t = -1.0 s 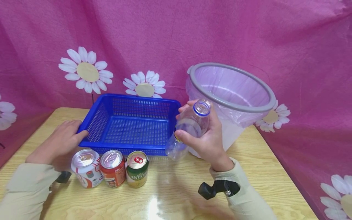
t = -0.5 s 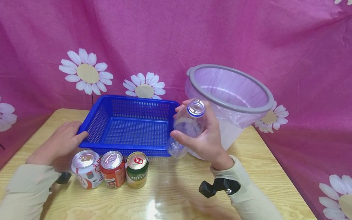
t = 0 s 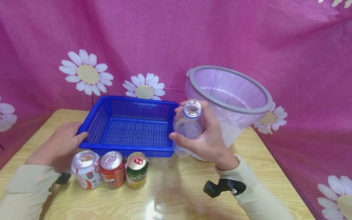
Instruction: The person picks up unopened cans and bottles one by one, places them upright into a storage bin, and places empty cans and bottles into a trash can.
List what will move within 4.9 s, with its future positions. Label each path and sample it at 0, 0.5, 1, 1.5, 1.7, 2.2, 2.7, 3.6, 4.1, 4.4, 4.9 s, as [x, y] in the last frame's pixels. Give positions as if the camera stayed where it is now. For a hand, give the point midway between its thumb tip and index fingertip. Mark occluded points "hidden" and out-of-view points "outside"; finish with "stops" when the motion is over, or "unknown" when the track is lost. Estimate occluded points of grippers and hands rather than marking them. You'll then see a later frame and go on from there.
clear plastic bottle with blue neck ring: [188, 127] [188, 121] [190, 118] [190, 117] [190, 117] [191, 116] [192, 115] [201, 111] [215, 104] [221, 98] [227, 86]
right hand: [180, 120] [179, 116] [180, 116] [182, 115] [182, 115] [184, 114] [184, 114] [192, 109] [204, 101] [211, 96] [221, 84]

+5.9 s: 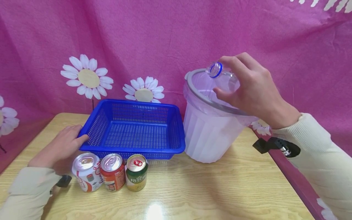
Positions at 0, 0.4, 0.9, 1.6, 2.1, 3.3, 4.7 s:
clear plastic bottle with blue neck ring: [226, 79] [219, 78] [217, 82] [215, 83] [214, 85] [212, 88] [211, 90]
right hand: [219, 78] [212, 79] [209, 82] [208, 85] [207, 86] [207, 90] [207, 92]

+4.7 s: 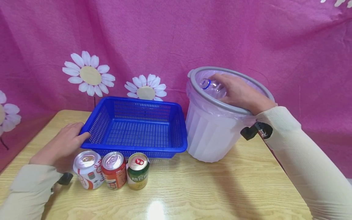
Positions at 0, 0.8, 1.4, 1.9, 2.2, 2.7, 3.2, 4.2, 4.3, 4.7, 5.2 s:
right hand: [211, 91] [210, 87] [210, 88] [211, 87] [212, 86] [214, 84] [214, 84] [197, 86] [195, 89] [181, 103] [169, 123]

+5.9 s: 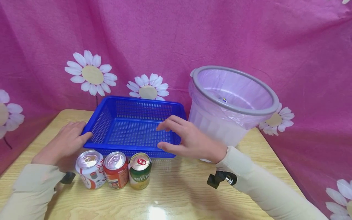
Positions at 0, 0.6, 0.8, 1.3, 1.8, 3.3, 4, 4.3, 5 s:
right hand: [161, 137] [155, 145] [153, 148] [153, 153] [152, 161] [145, 161] [137, 165] stops

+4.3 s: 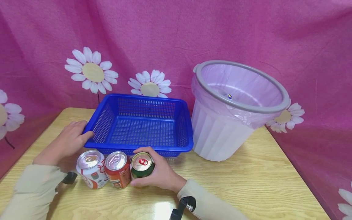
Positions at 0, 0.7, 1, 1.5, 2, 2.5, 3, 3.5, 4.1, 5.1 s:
green and gold drink can: [142, 169] [142, 170] [143, 170] [142, 169] [143, 170] [143, 170] [142, 171] [143, 171] [144, 171] [151, 162]
right hand: [138, 165] [139, 165] [138, 166] [139, 166] [139, 166] [139, 166] [139, 167] [139, 166] [138, 168] [146, 158]

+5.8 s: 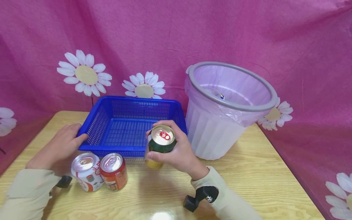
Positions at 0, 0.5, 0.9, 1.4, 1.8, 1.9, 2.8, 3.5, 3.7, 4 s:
green and gold drink can: [161, 146] [167, 136] [167, 132] [168, 129] [167, 127] [167, 127] [165, 126] [164, 127] stops
right hand: [155, 140] [161, 128] [163, 125] [163, 121] [162, 119] [162, 119] [161, 119] [159, 120] [158, 122] [157, 123]

